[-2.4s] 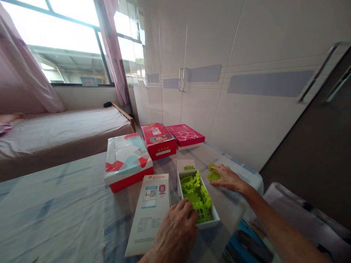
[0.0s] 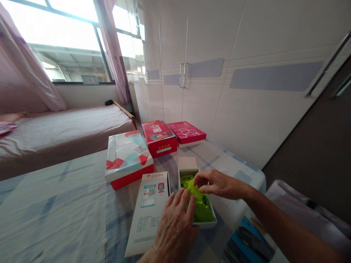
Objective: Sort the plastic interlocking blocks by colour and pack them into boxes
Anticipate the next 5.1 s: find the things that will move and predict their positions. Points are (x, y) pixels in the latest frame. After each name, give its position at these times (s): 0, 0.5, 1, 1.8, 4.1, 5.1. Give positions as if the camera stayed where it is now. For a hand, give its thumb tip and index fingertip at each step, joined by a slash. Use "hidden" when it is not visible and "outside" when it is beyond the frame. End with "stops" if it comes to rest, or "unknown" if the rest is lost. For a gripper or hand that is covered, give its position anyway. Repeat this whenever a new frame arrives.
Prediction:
green gear-shaped block: (191, 186) (193, 178) (190, 178) (190, 178) hidden hidden
small white box of green blocks: (197, 199) (196, 198) (196, 198) (198, 194) (224, 168) (234, 165)
plain white cardboard lid: (187, 163) (187, 163) (187, 163) (209, 145) (224, 159) (236, 159)
white box with QR code label: (150, 210) (150, 210) (150, 210) (150, 210) (150, 210) (181, 186)
left hand: (192, 224)/(197, 201) (194, 223)/(197, 200) (197, 226)/(199, 207) (192, 220)/(192, 221) (132, 211)/(133, 199) (184, 200)/(178, 178)
right hand: (201, 191)/(195, 189) (195, 171)/(193, 170) (196, 163)/(192, 156) (221, 131)/(223, 129) (223, 165)/(223, 152) (193, 187)/(194, 170)

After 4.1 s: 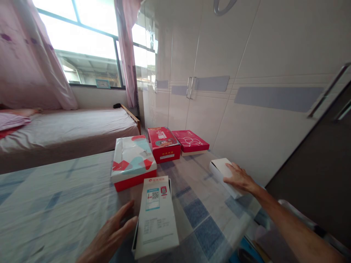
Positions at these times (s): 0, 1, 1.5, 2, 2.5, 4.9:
small white box of green blocks: (226, 181) (237, 179) (237, 179) (237, 179) (228, 173) (224, 170)
plain white cardboard lid: (227, 171) (239, 172) (239, 172) (239, 172) (231, 168) (224, 163)
white box with QR code label: (156, 214) (185, 194) (208, 178) (204, 170) stops
left hand: (135, 214)/(136, 202) (188, 207)/(182, 185) (210, 201)/(207, 183) (190, 230)/(193, 201) (193, 230)/(198, 203) unknown
right hand: (225, 178)/(225, 164) (195, 196)/(196, 179) (209, 186)/(215, 168) (207, 172)/(211, 161) (235, 181)/(239, 168) unknown

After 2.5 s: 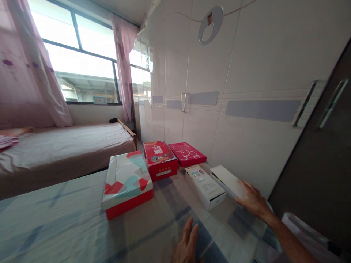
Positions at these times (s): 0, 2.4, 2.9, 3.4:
plain white cardboard lid: (230, 181) (222, 177) stops
red shoebox with patterned white lid: (128, 183) hidden (194, 228) (197, 230)

